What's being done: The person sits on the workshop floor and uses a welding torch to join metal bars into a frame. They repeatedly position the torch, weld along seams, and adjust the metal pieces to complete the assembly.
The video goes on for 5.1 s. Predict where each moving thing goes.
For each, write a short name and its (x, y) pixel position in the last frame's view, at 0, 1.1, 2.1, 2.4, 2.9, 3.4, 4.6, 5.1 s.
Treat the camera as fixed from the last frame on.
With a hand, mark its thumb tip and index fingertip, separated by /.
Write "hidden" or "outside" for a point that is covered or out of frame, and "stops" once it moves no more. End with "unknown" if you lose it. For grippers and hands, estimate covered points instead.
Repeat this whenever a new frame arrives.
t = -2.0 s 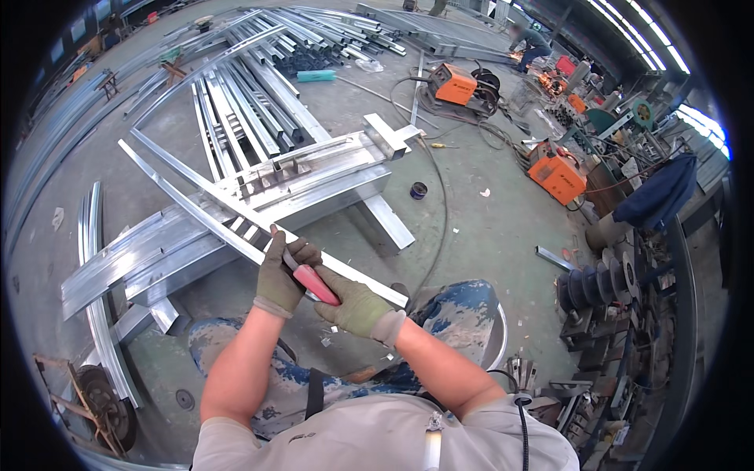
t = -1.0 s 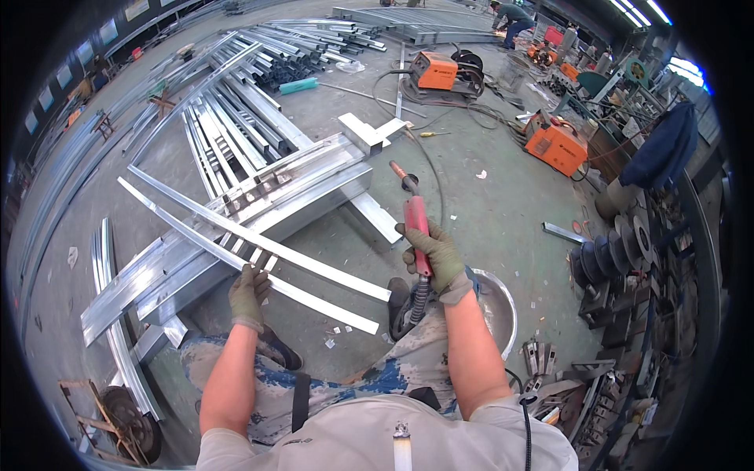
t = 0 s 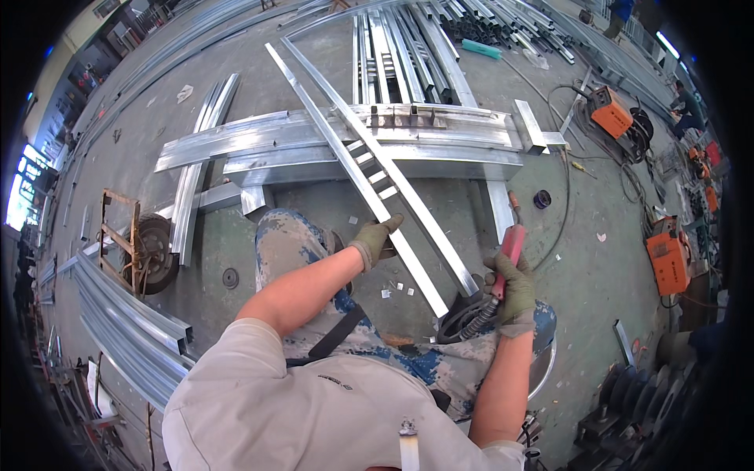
red-handled welding torch: (511, 245) (493, 247) (486, 247) (486, 247) (485, 247) (486, 248) (475, 259) (473, 259)
ladder-like metal frame with four short rungs: (371, 168) (367, 168) (368, 170) (368, 169) (367, 169) (368, 170) (366, 169) (361, 154)
right hand: (499, 254)/(503, 246) (472, 253)/(488, 240) (465, 254)/(482, 242) (465, 255)/(481, 243) (466, 253)/(478, 244) (466, 255)/(482, 242) (456, 265)/(469, 257) (455, 267)/(466, 258)

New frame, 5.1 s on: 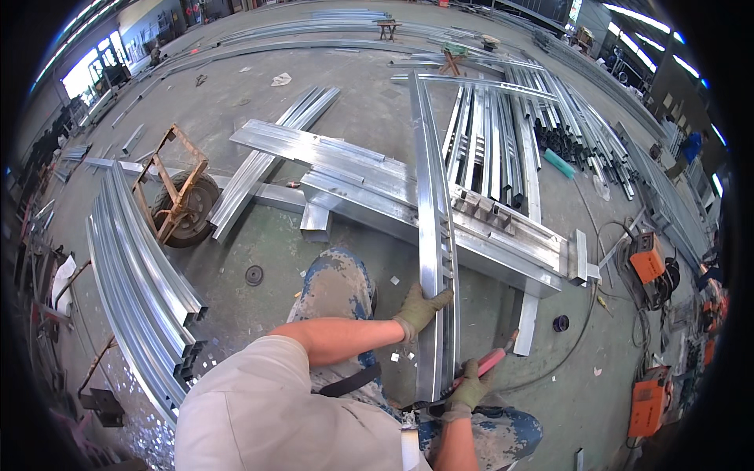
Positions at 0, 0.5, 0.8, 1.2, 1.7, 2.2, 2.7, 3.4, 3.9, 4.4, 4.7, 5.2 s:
red-handled welding torch: (490, 359) (474, 358) (475, 349) (485, 360) (504, 355) (511, 353) (508, 357) (508, 381) (524, 381) stops
ladder-like metal frame with four short rungs: (438, 230) (448, 229) (441, 235) (445, 227) (457, 231) (459, 234) (450, 233) (437, 253) (438, 265) stops
left hand: (450, 291)/(432, 290) (456, 300)/(446, 285) (448, 297)/(439, 284) (458, 292)/(444, 277) (477, 290)/(458, 272) (438, 298)/(431, 297) (452, 294)/(459, 294) (444, 321)/(448, 312) (449, 327)/(439, 326) (453, 328)/(432, 325) (451, 327)/(432, 323) (447, 318)/(434, 315)
right hand: (472, 360)/(484, 355) (454, 359)/(462, 355) (455, 356)/(468, 344) (460, 368)/(490, 361) (480, 359)/(512, 359) (488, 354)/(517, 354) (486, 357)/(517, 359) (492, 378)/(506, 376) (507, 376)/(509, 378) stops

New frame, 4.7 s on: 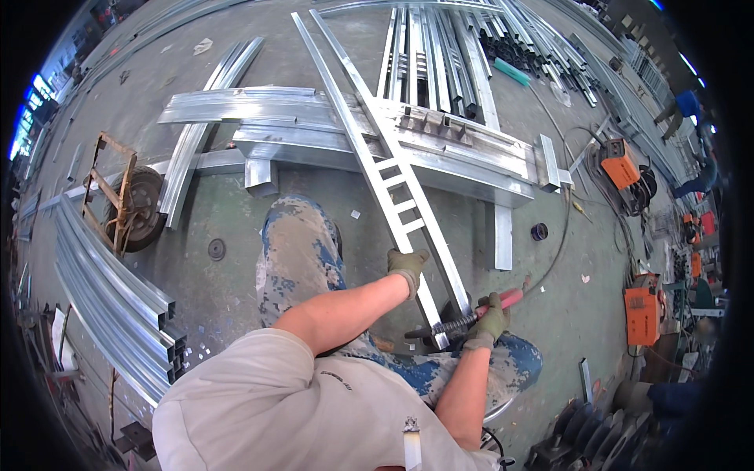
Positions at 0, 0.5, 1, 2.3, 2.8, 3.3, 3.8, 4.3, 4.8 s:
red-handled welding torch: (507, 299) (510, 300) (490, 289) (593, 235) (473, 196) (436, 185) (430, 186) stops
ladder-like metal frame with four short rungs: (399, 193) (399, 190) (391, 183) (395, 177) (397, 183) (396, 198) (395, 205) stops
left hand: (426, 252)/(406, 252) (420, 244)/(406, 243) (404, 235)/(395, 236) (406, 227)/(391, 204) (454, 303)/(460, 291) (437, 321)/(442, 312) (444, 320)/(444, 317) stops
right hand: (494, 293)/(494, 295) (497, 294)/(497, 294) (473, 290)/(473, 289) (587, 251)/(574, 226) (481, 198)/(467, 198) (442, 183)/(432, 190) (434, 185)/(425, 194) (431, 190)/(425, 199) (432, 192)/(425, 202)

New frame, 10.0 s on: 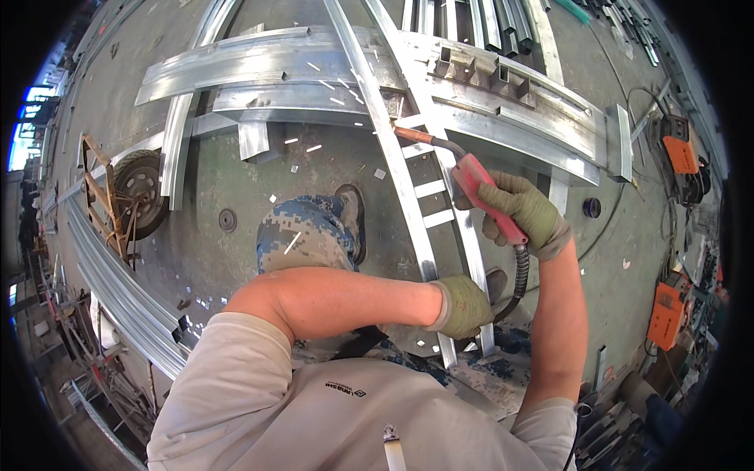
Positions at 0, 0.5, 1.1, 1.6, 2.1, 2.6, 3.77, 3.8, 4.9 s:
red-handled welding torch: (475, 183) (530, 207) (535, 263) (541, 281) (526, 231) (496, 221) (469, 211) stops
cigarette: (392, 450) (392, 450) (392, 450) (423, 266) (368, 45) (365, 47) (397, 49) stops
left hand: (472, 330)/(469, 319) (465, 300)/(474, 286) outside (435, 454)/outside (387, 67)/(379, 49) (387, 68)/(375, 53) (409, 75)/(398, 60) (410, 76)/(398, 62) (419, 76)/(404, 59)
right hand: (482, 185)/(468, 184) (533, 217)/(517, 197) (533, 279)/(521, 248) (536, 298)/(526, 265) (525, 248)/(510, 224) (498, 233)/(483, 229) (471, 223)/(460, 220) stops

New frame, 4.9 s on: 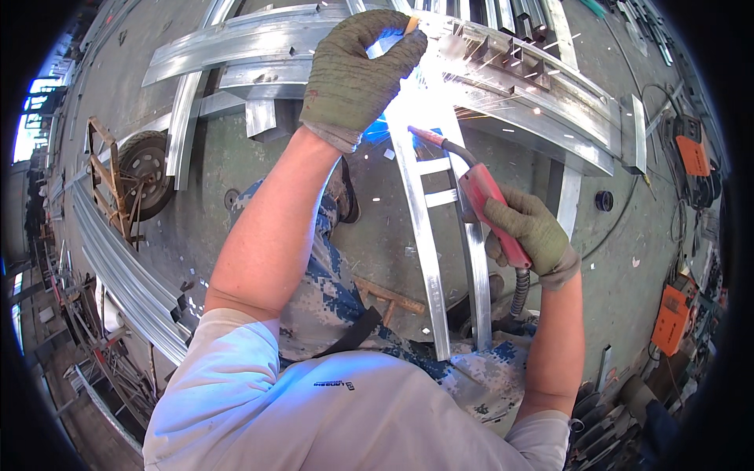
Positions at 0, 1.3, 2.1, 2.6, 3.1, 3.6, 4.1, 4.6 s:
red-handled welding torch: (484, 193) (488, 196) (485, 197) (483, 196) (497, 202) (497, 233) stops
left hand: (430, 45)/(413, 29) (425, 37)/(413, 24) (423, 35)/(409, 23) stops
right hand: (488, 205)/(475, 200) (492, 207)/(481, 195) (493, 206)/(478, 198) (490, 206)/(477, 195) (502, 216)/(489, 202) (503, 247)/(491, 230) (495, 248)/(486, 238) (495, 251)/(485, 245)

